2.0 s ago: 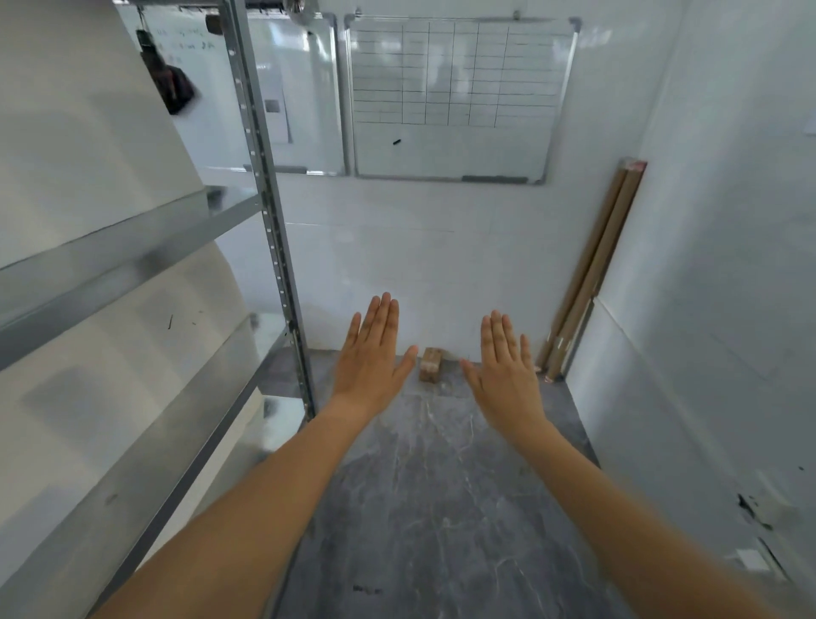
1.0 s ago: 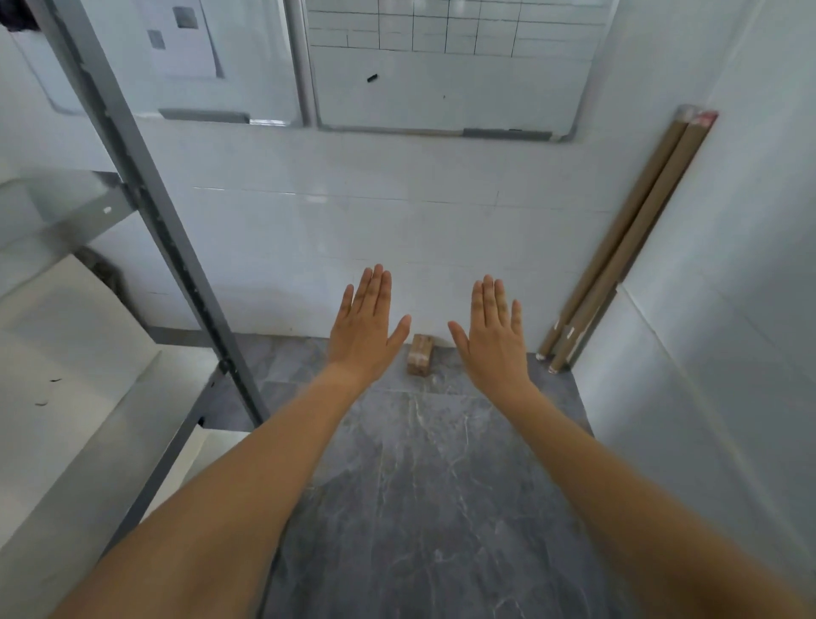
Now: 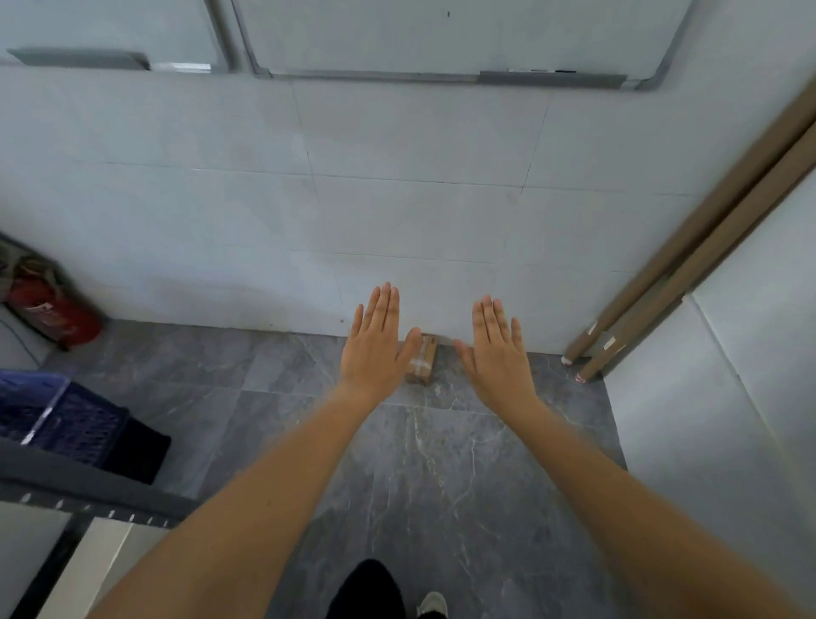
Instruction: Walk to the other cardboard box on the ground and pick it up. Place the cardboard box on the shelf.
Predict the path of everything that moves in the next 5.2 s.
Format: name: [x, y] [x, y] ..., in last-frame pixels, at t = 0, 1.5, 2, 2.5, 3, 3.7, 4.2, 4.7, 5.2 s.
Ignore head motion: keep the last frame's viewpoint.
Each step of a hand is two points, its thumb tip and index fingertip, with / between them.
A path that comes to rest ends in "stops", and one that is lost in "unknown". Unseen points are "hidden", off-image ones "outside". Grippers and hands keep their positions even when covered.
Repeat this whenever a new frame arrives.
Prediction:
small taped cardboard box with green note: [423, 359] [423, 359] [423, 359] [421, 354] [431, 307] [419, 264] [418, 129] outside outside
left hand: [416, 328]/[391, 288] [404, 330]/[400, 331] [410, 342]/[404, 343] [409, 340]/[414, 347] [415, 288]/[420, 299] [395, 243]/[411, 248] [387, 98]/[415, 110] outside outside
right hand: [455, 336]/[481, 303] [451, 328]/[451, 328] [437, 346]/[442, 349] [432, 335]/[428, 344] [442, 286]/[436, 300] [435, 241]/[440, 248] [440, 89]/[444, 89] outside outside

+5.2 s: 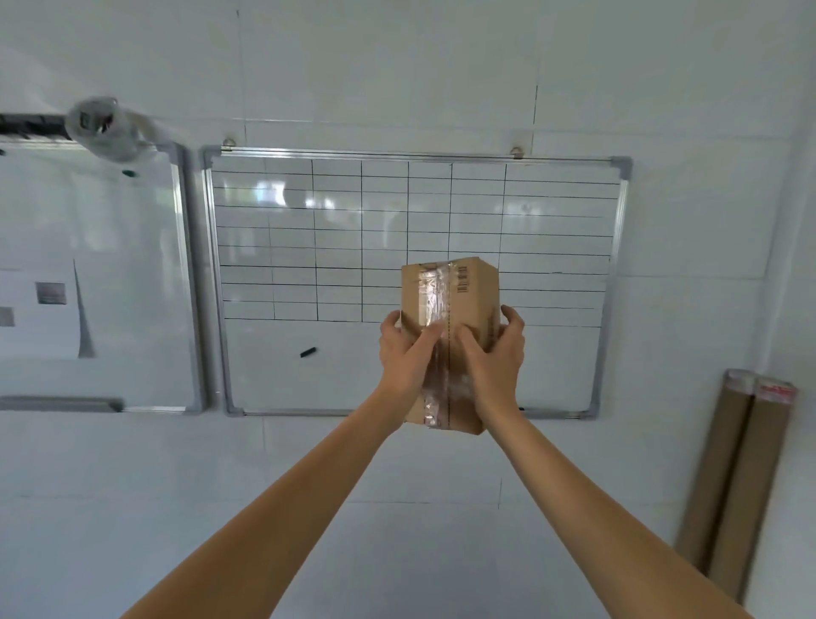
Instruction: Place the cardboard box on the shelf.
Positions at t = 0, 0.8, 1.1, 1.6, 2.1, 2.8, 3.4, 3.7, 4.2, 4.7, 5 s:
small taped cardboard box with green note: [447, 345] [441, 335] [442, 341] [452, 325] [445, 335] [445, 350] [434, 373] [433, 396] [432, 367] [402, 397] [402, 392]
left hand: [447, 319]/[409, 313] [413, 305]/[399, 297] [413, 315]/[416, 312] [460, 307]/[432, 305] [412, 315]/[427, 318] [443, 341]/[428, 330] [419, 354]/[429, 361] [421, 374]/[430, 380] [383, 384]/[393, 388] [350, 380]/[353, 387] [350, 361]/[356, 373]
right hand: [455, 325]/[495, 307] [473, 309]/[438, 316] [472, 317]/[452, 322] [492, 318]/[498, 308] [487, 304]/[468, 303] [480, 343]/[487, 319] [446, 332]/[463, 318] [450, 332]/[454, 323] [472, 333]/[491, 343] [454, 384]/[458, 375] [449, 380]/[459, 372]

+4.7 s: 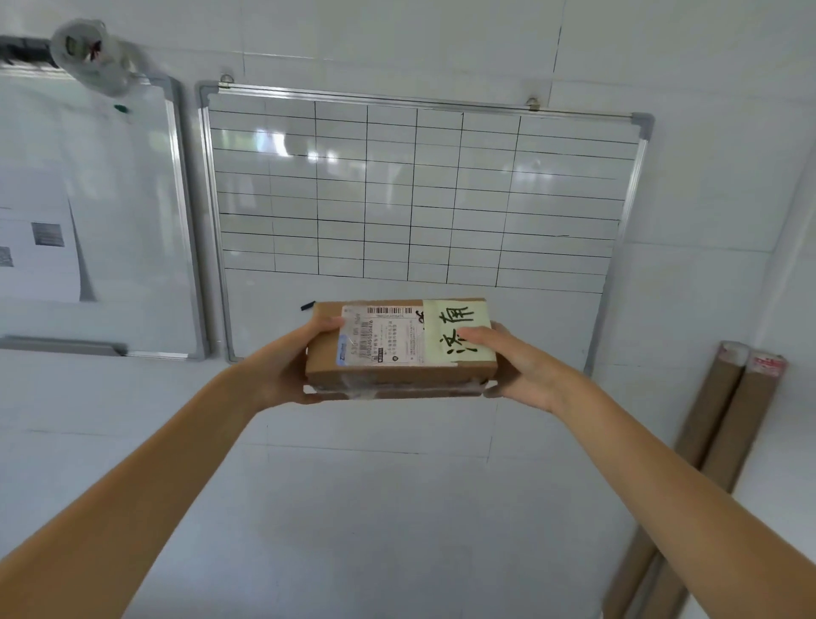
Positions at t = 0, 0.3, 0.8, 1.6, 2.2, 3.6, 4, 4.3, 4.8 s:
small taped cardboard box with green note: [400, 347] [401, 342] [401, 355] [423, 342] [357, 365] [131, 465] outside outside hidden
left hand: [350, 329]/[352, 338] [351, 311]/[355, 324] [368, 323]/[351, 318] [386, 303]/[427, 308] [306, 328]/[359, 331] [48, 448]/[122, 433] outside unknown
right hand: [453, 338]/[457, 331] [448, 334]/[458, 328] [407, 380]/[430, 392] [441, 311]/[435, 306] [372, 335]/[375, 328] [143, 417]/[132, 420] outside outside unknown

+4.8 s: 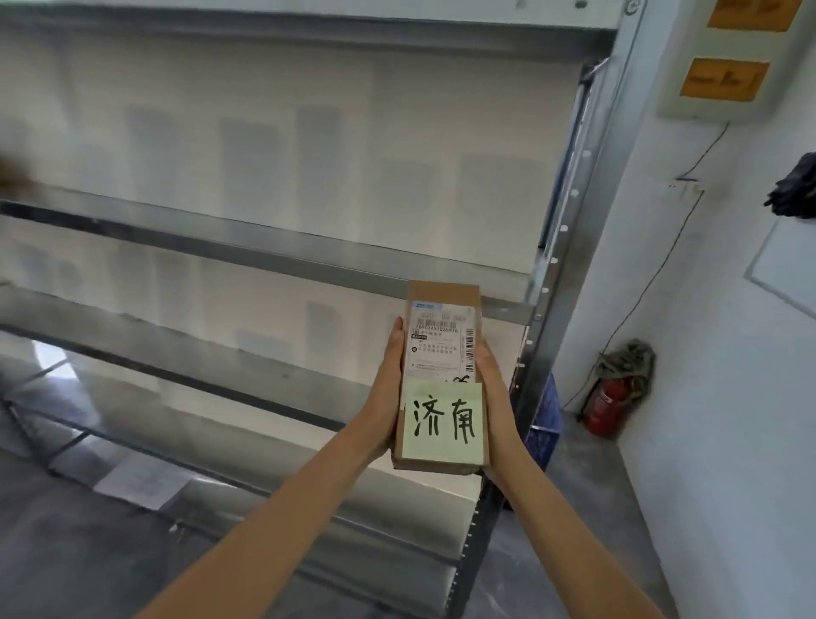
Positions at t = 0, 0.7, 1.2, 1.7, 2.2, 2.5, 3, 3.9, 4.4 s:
small taped cardboard box with green note: [441, 376] [283, 319] [186, 309] [93, 294] [53, 288] [27, 287] outside outside outside
left hand: [406, 330]/[447, 345] [245, 291]/[285, 301] [140, 284]/[182, 289] [43, 272]/[92, 279] [7, 266]/[54, 273] outside/[20, 272] outside outside outside
right hand: [458, 351]/[445, 340] [293, 290]/[281, 299] [194, 280]/[186, 293] [87, 261]/[97, 278] [49, 256]/[58, 273] [30, 258]/[24, 271] outside outside outside

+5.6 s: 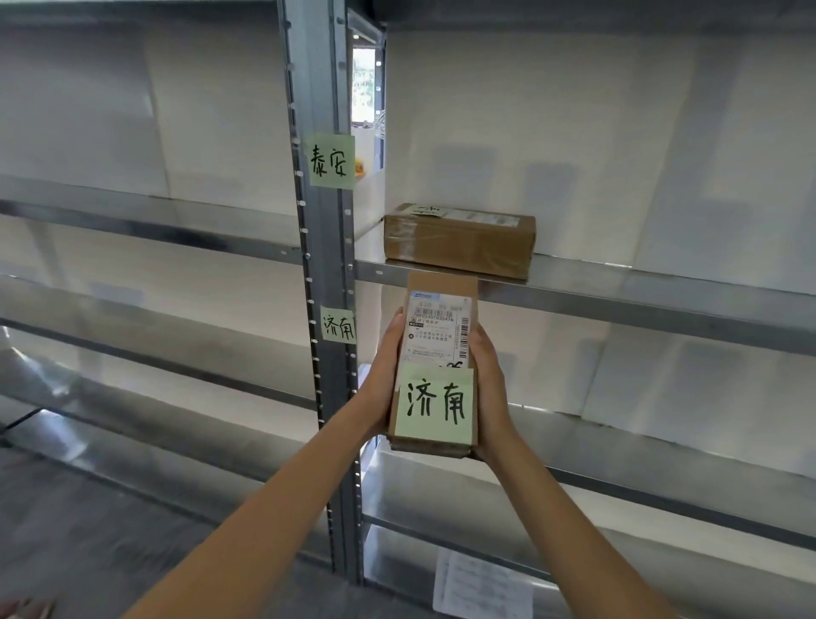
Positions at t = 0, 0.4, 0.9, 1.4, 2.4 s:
small taped cardboard box with green note: [435, 362] [420, 411] [426, 447] [437, 386] [440, 396]
left hand: [405, 320]/[442, 336] [420, 369]/[428, 372] [413, 382]/[414, 400] [393, 362]/[391, 379] [403, 378]/[407, 385]
right hand: [455, 332]/[445, 330] [466, 365]/[485, 364] [487, 391]/[474, 399] [482, 379]/[472, 389] [472, 394]/[474, 401]

